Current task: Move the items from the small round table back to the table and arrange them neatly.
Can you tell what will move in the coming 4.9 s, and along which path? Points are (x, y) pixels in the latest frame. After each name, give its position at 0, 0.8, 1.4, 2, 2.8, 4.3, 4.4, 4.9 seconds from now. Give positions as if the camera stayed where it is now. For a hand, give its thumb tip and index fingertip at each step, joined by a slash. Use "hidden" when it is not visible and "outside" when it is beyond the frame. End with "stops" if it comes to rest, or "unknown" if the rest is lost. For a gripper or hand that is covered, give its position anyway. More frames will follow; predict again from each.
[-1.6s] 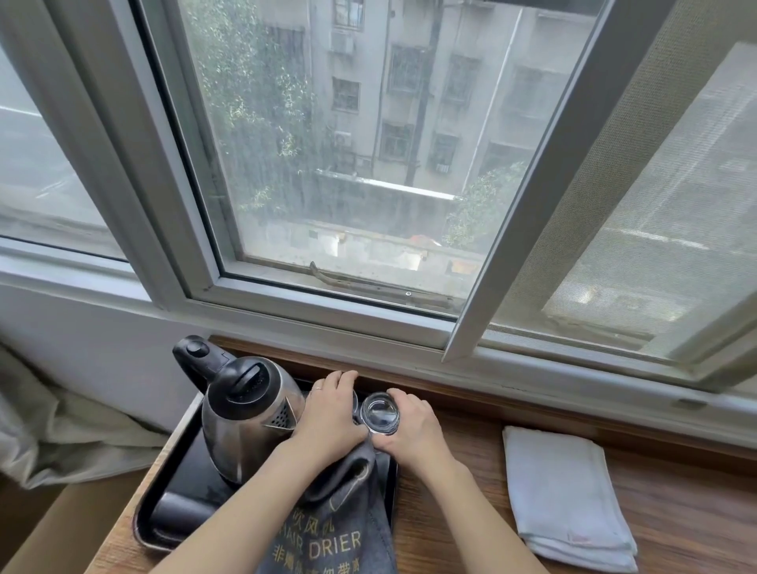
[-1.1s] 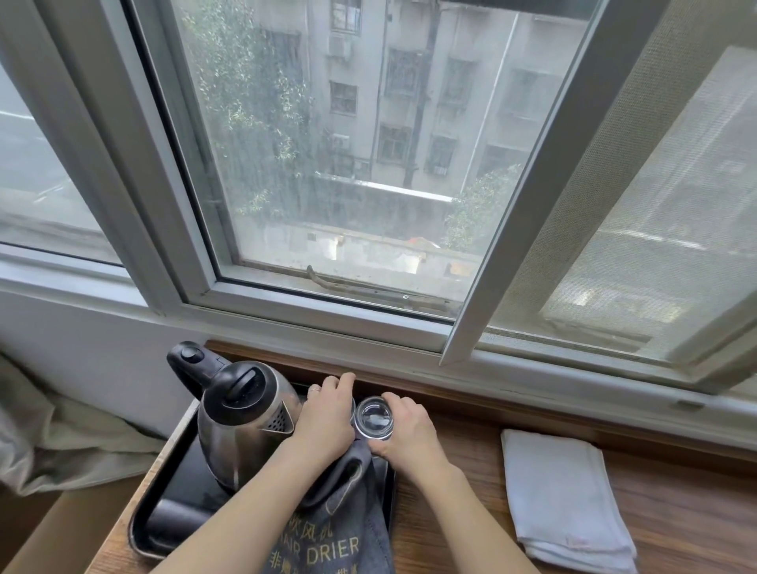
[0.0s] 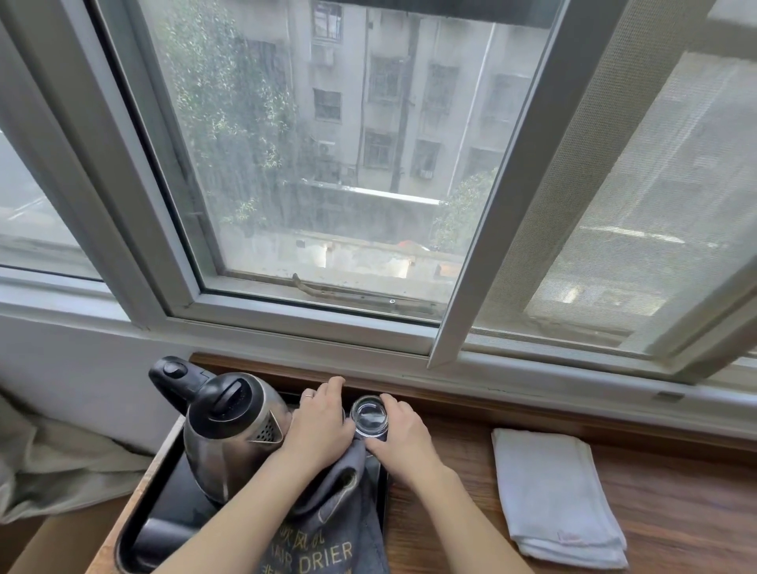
clear drinking glass: (369, 417) (366, 421) (356, 428) stops
clear drinking glass: hidden (340, 398) (334, 390) (353, 377) (325, 393) (315, 413) (307, 415) (307, 415)
gray drawstring hair dryer bag: (331, 527) (331, 527) (331, 527) (331, 527) (323, 531) (313, 534) (318, 530) (320, 536)
left hand: (345, 416)/(339, 383) (338, 411)/(343, 350) (354, 397)/(319, 349) (365, 413)/(334, 354) (325, 510)/(315, 446) (311, 499)/(306, 442) (302, 485)/(303, 443) (295, 495)/(299, 446)
right hand: (363, 436)/(378, 398) (353, 437)/(374, 393) (358, 374)/(355, 391) (338, 403)/(358, 349) (318, 414)/(337, 365) (317, 418)/(335, 378) (324, 427)/(330, 394) (340, 453)/(351, 453)

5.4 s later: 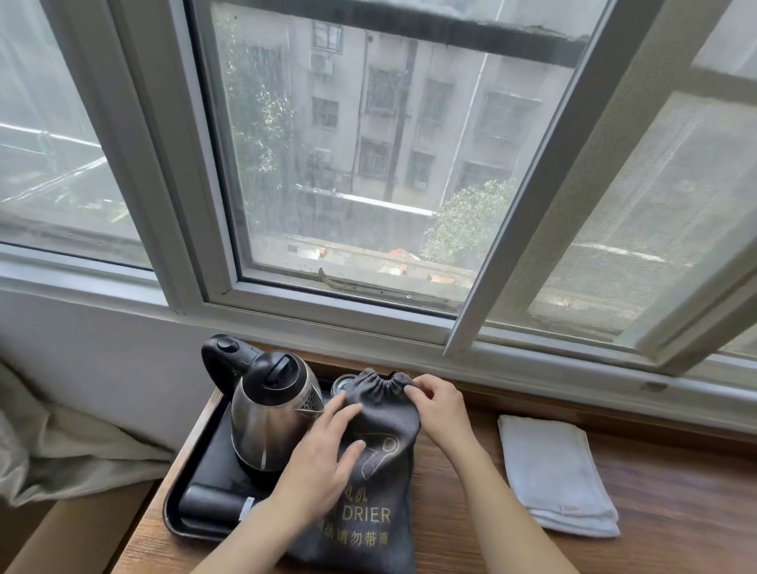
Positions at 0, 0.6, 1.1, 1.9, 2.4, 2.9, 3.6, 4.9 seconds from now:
black remote control: (220, 504) (220, 504) (220, 504) (220, 504) (220, 504) (243, 514) (236, 506) (233, 508)
left hand: (364, 439)/(363, 400) (359, 477)/(347, 434) (357, 530)/(339, 437) (356, 551)/(338, 435) (347, 544)/(329, 439) (276, 537)/(265, 461) (207, 519)/(225, 468) (207, 516)/(220, 478)
right hand: (406, 388)/(404, 397) (372, 467)/(401, 418) (350, 500)/(392, 430) (337, 528)/(388, 441) (335, 519)/(380, 435) (287, 543)/(310, 473) (269, 522)/(272, 485) (265, 527)/(269, 478)

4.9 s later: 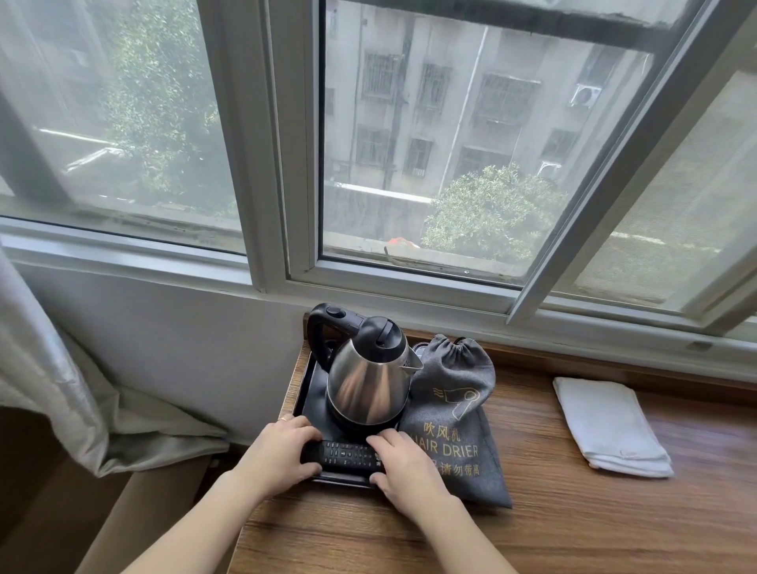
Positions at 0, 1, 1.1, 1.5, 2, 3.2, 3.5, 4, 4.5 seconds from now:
left hand: (321, 463)/(323, 433) (350, 459)/(347, 411) (372, 458)/(369, 413) (442, 462)/(444, 422) (580, 497)/(569, 435) outside outside outside outside
right hand: (372, 471)/(367, 432) (363, 441)/(380, 410) (371, 436)/(391, 408) (445, 433)/(463, 413) (567, 475)/(591, 448) outside outside outside outside

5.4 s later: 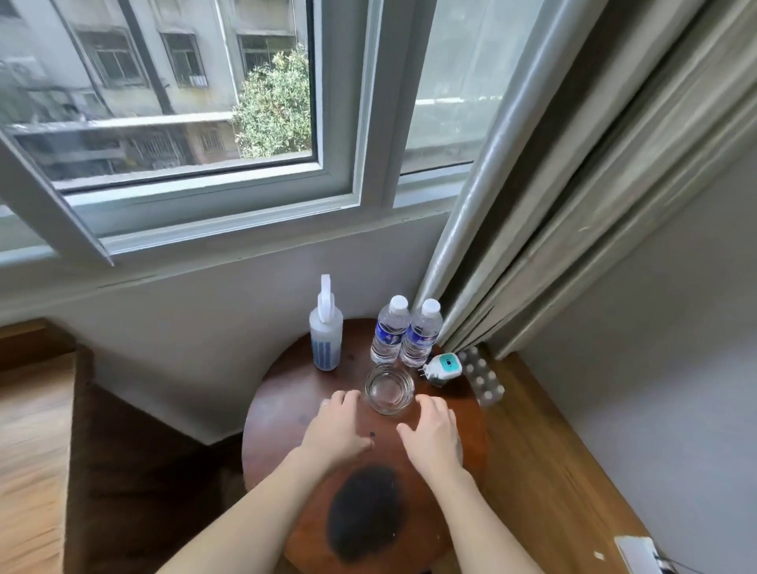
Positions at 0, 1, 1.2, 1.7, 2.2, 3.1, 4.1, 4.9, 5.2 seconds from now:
round glass ashtray: (389, 389) (394, 387) (385, 385) (306, 397) (67, 466) outside hidden hidden hidden
white and teal plug-in mosquito repeller: (444, 368) (432, 377) (422, 376) (353, 378) (194, 397) outside outside outside outside
left hand: (372, 439)/(357, 392) (408, 410)/(379, 362) (397, 410)/(368, 362) (328, 424)/(284, 363) (113, 498)/(40, 405) outside unknown
right hand: (400, 418)/(419, 389) (441, 380)/(429, 357) (428, 381)/(419, 356) (358, 387)/(354, 355) (186, 422)/(191, 374) outside outside outside outside

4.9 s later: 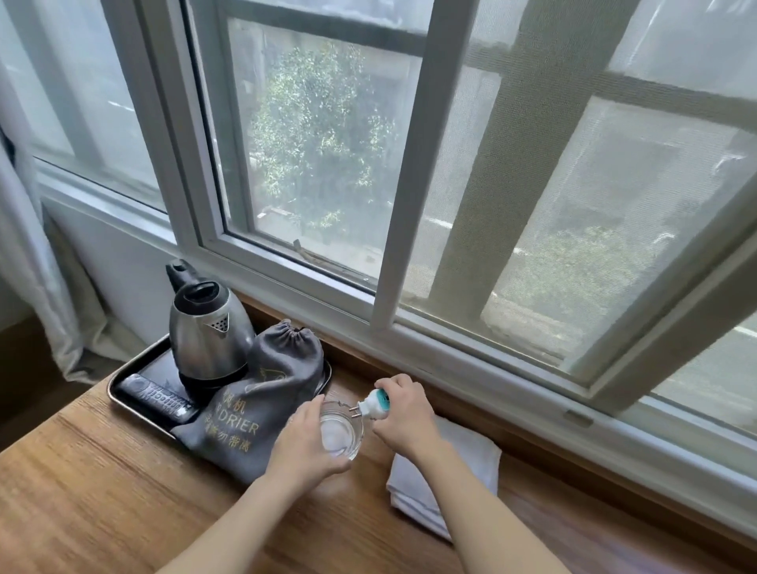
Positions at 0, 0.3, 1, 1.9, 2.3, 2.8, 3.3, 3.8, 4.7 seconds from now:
white and teal plug-in mosquito repeller: (376, 404) (368, 387) (348, 378) stops
left hand: (355, 458)/(321, 391) (354, 450)/(326, 398) (358, 445)/(322, 401) (360, 470)/(321, 413) (359, 453)/(317, 394) (359, 411)/(342, 367) (358, 414)/(342, 370) (398, 454)/(392, 400) outside
right hand: (372, 416)/(373, 385) (371, 393)/(367, 364) (358, 384)/(342, 358) (356, 386)/(342, 353) (364, 390)/(351, 357) (366, 397)/(353, 359) (364, 391)/(374, 360) (404, 436)/(425, 411) outside

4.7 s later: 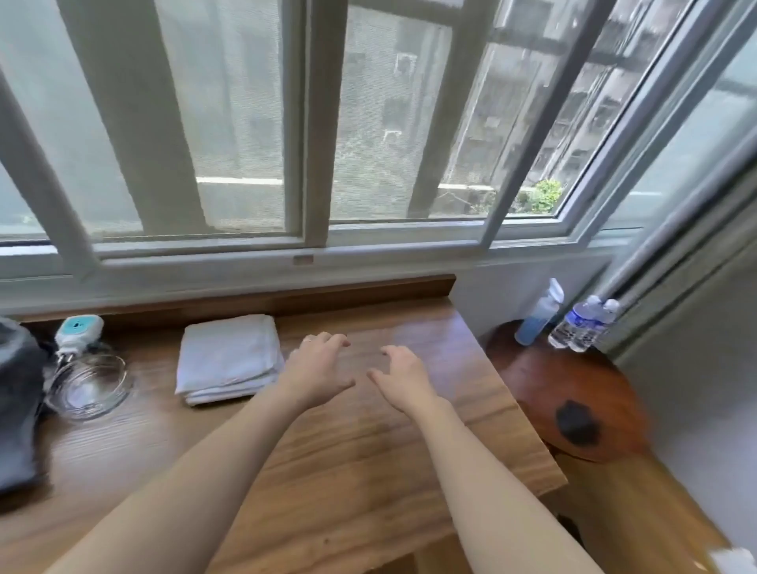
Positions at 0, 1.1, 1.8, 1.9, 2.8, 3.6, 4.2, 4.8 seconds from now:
water bottle with blue label: (575, 323) (575, 323) (575, 323) (575, 323) (576, 319) (587, 310) (542, 295) (436, 293)
water bottle with blue label: (593, 327) (593, 327) (593, 327) (593, 327) (592, 323) (608, 322) (567, 306) (470, 296)
left hand: (357, 376)/(348, 340) (548, 359)/(534, 332) (608, 344)/(590, 325) (611, 340)/(591, 323) (594, 317)/(584, 301) (609, 307)/(598, 291) (570, 292)/(551, 273) (464, 287)/(439, 262)
right hand: (369, 368)/(383, 349) (556, 358)/(560, 348) (610, 346)/(614, 340) (613, 344)/(617, 339) (594, 322)/(599, 310) (612, 318)/(618, 311) (570, 302)/(579, 292) (469, 291)/(479, 278)

